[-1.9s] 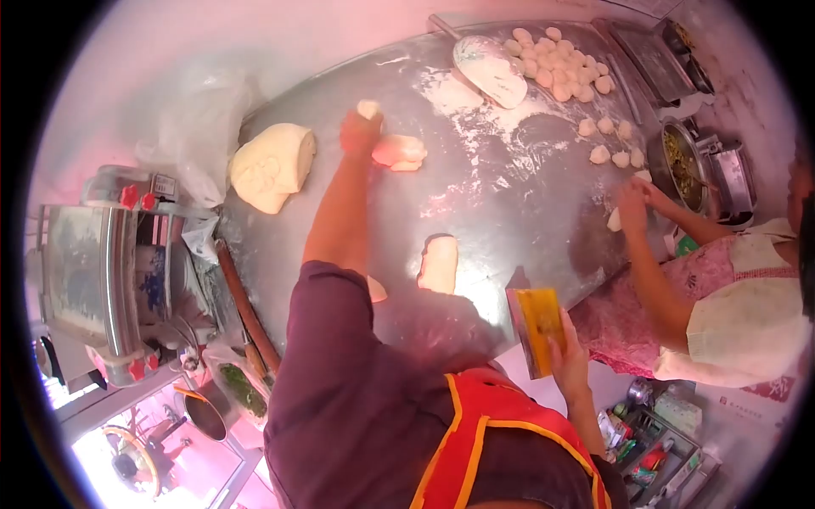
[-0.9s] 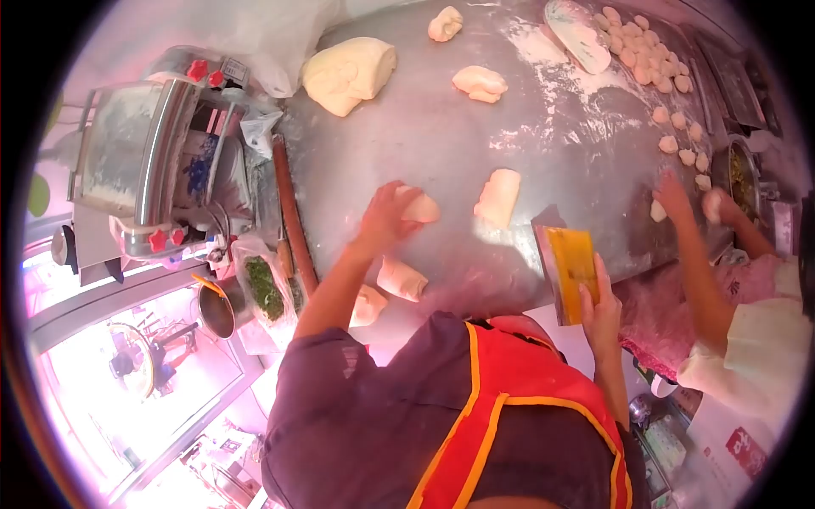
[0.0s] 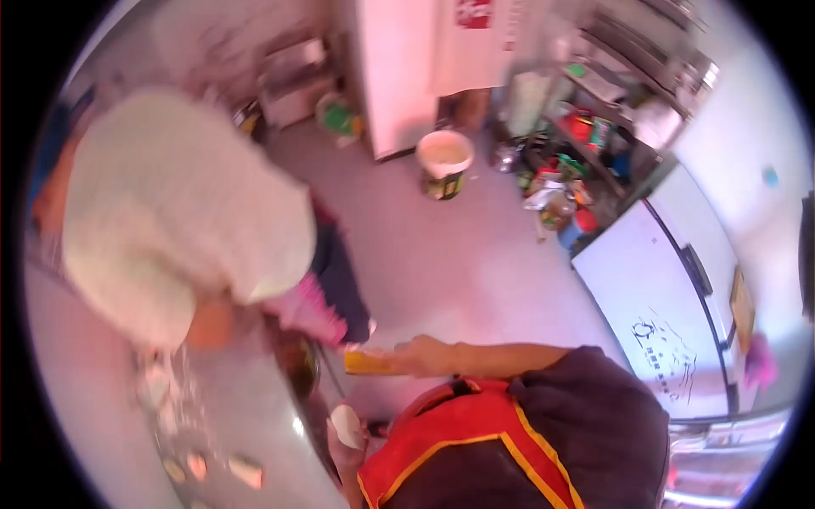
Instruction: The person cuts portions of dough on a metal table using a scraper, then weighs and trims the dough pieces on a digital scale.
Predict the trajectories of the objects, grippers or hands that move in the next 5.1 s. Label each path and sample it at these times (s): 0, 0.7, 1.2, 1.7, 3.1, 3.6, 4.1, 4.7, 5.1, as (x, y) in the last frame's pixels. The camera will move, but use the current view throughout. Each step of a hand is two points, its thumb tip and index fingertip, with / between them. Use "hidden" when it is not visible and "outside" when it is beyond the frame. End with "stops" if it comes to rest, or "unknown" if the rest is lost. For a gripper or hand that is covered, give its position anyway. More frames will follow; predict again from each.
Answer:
yellow dough scraper: (369, 363) (573, 256) (584, 255) (593, 171) (578, 179) (570, 165) (603, 101) (589, 46) (594, 46)
long dough piece: (346, 426) (500, 178) (563, 93) (586, 48) (597, 54) (597, 54) (599, 65) stops
left hand: (322, 418)/(344, 409) (488, 174)/(498, 180) (560, 91)/(563, 98) (582, 53)/(582, 48) (590, 50)/(589, 51) (596, 59)/(596, 58) (592, 65)/(592, 63) (588, 62)/(586, 62) (583, 54)/(583, 56)
right hand: (401, 369)/(380, 355) (575, 257)/(575, 239) (582, 255)/(584, 258) (599, 171)/(603, 170) (581, 177)/(590, 186) (574, 164)/(583, 173) (606, 102)/(616, 104) (594, 56)/(593, 45) (601, 52)/(598, 44)

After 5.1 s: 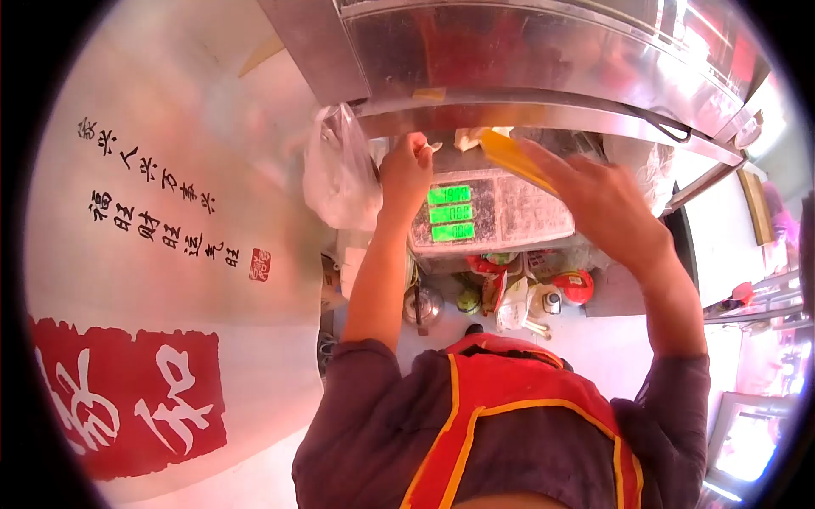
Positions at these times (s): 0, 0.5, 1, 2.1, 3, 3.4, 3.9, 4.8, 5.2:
yellow dough scraper: (512, 158) (611, 302) (612, 294) (459, 138) (589, 287) (603, 309) (647, 387) outside hidden
long dough piece: (474, 137) (474, 137) (474, 137) (491, 138) (482, 139) (498, 139) (511, 133) (671, 464) outside
tiny dough scrap: (433, 148) (425, 139) (458, 140) hidden (428, 155) hidden hidden hidden hidden
left hand: (427, 145)/(424, 141) (423, 134)/(423, 131) (461, 142)/(452, 137) (457, 152)/(449, 152) (432, 146)/(432, 145) (500, 123)/(485, 95) (538, 123)/(521, 102) (688, 460)/(681, 474) outside
right hand: (570, 184)/(530, 141) (625, 301)/(627, 275) (629, 300)/(637, 272) (514, 168)/(475, 131) (614, 288)/(613, 262) (624, 316)/(626, 289) (651, 393)/(661, 370) outside unknown

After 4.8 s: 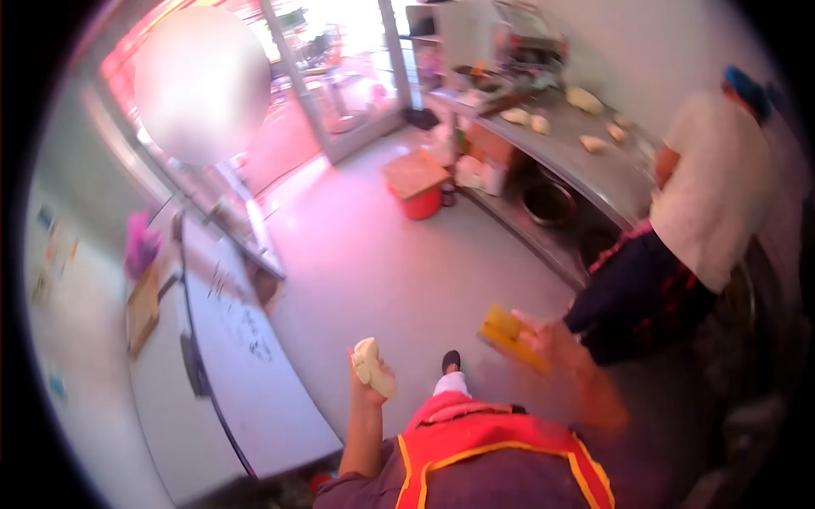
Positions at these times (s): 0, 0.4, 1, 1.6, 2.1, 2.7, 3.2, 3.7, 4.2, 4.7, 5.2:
yellow dough scraper: (509, 336) (548, 175) (543, 98) (618, 140) (612, 142) (608, 143) (602, 227) (503, 408) outside outside outside
long dough piece: (372, 366) (472, 182) (552, 134) (616, 137) (639, 134) (639, 134) (639, 134) hidden hidden hidden hidden
blocky dough piece: (540, 123) (540, 123) (540, 123) (540, 123) (540, 123) (575, 119) (596, 194) (571, 365) outside hidden hidden
left hand: (347, 351)/(370, 347) (441, 155)/(474, 152) (538, 100)/(558, 105) (615, 107)/(619, 113) (546, 118)/(550, 115) (576, 112)/(578, 119) (610, 188)/(608, 203) (596, 363)/(578, 376) outside unknown
right hand: (526, 338)/(519, 314) (560, 186)/(569, 181) (560, 117)/(558, 105) (616, 141)/(623, 142) (613, 144)/(618, 145) (607, 146)/(613, 148) (588, 226)/(600, 232) (476, 388)/(479, 404) outside outside outside

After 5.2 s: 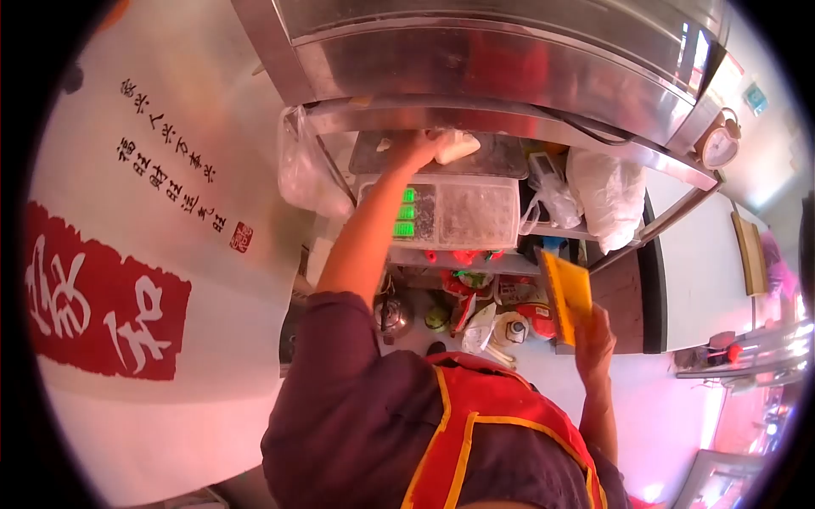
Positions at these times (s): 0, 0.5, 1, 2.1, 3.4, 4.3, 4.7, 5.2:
yellow dough scraper: (567, 295) (479, 169) (452, 156) (598, 387) outside hidden hidden hidden
blocky dough piece: (456, 146) (440, 145) (440, 145) (451, 148) (647, 507) hidden hidden hidden
left hand: (447, 137)/(428, 124) (391, 147)/(383, 134) (392, 146)/(388, 139) (443, 133)/(443, 116) (657, 505)/outside unknown
right hand: (580, 319)/(584, 306) (519, 203)/(510, 171) (490, 181)/(471, 147) (602, 395)/(621, 378) outside unknown

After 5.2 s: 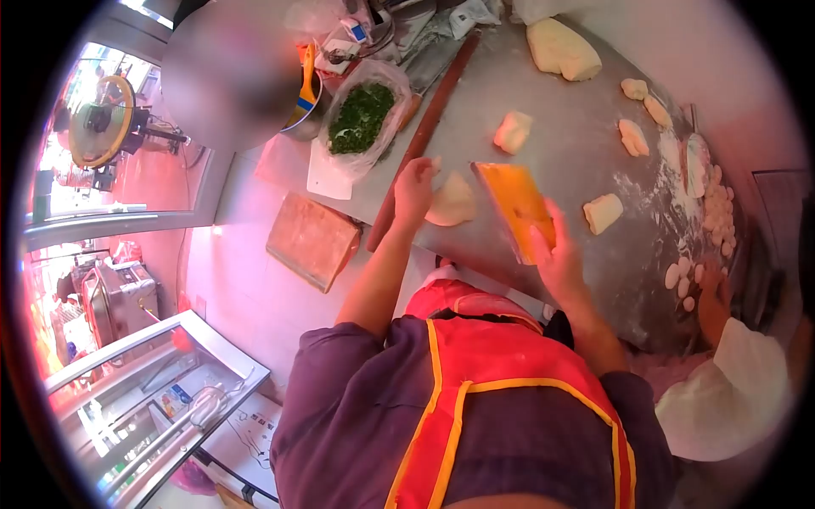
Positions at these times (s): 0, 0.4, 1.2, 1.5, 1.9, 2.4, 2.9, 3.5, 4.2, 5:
yellow dough scraper: (514, 210) (555, 217) (510, 222) (453, 233) (443, 233) (463, 264) (558, 259) (575, 274) (572, 276) (524, 453)
blocky dough piece: (512, 132) (512, 132) (512, 132) (512, 132) (512, 132) (512, 132) (512, 132) (517, 86) stops
wedge-shaped dough piece: (451, 201) (451, 201) (451, 201) (451, 201) (451, 201) (451, 201) (451, 201) (451, 201) (464, 206) (530, 367)
left hand: (431, 171)/(429, 161) (473, 147)/(472, 140) (428, 196)/(425, 187) (427, 229)/(421, 225) (429, 223)/(422, 220) (416, 225)/(412, 228) (503, 128)/(503, 124) (521, 85)/(512, 84) (471, 206)/(456, 187) (536, 368)/(538, 363)
right hand: (534, 231)/(543, 202) (571, 236)/(583, 210) (532, 243)/(542, 208) (479, 252)/(470, 218) (475, 261)/(457, 224) (488, 281)/(473, 253) (573, 281)/(584, 248) (585, 299)/(603, 272) (579, 306)/(598, 279) (518, 463)/(539, 457)

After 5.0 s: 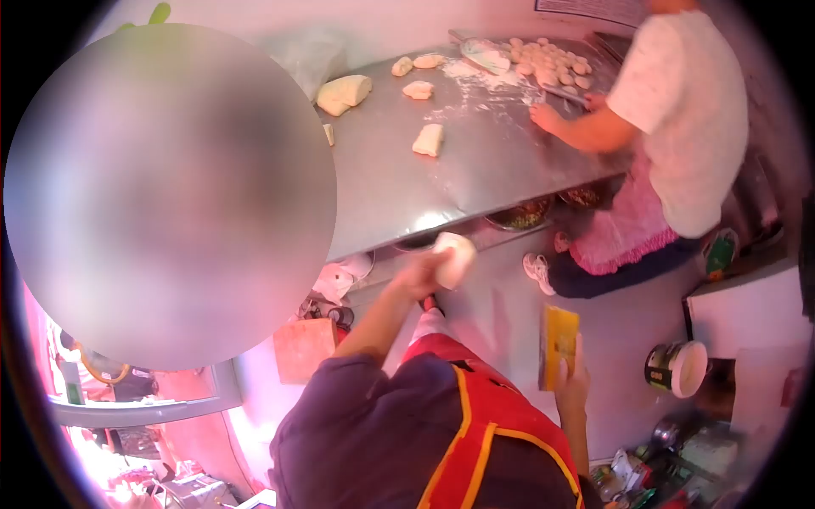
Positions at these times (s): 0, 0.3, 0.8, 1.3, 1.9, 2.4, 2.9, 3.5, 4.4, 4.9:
yellow dough scraper: (558, 346) (613, 438) (662, 498) outside hidden hidden hidden hidden hidden hidden
wedge-shaped dough piece: (452, 258) (608, 361) (690, 433) (713, 503) hidden hidden hidden hidden hidden hidden
left hand: (447, 249)/(459, 252) (614, 342)/(619, 352) (702, 426)/(695, 433) (717, 502)/(713, 502) unknown
right hand: (565, 362)/(578, 337) (614, 451)/(634, 437) outside/(665, 508) outside unknown

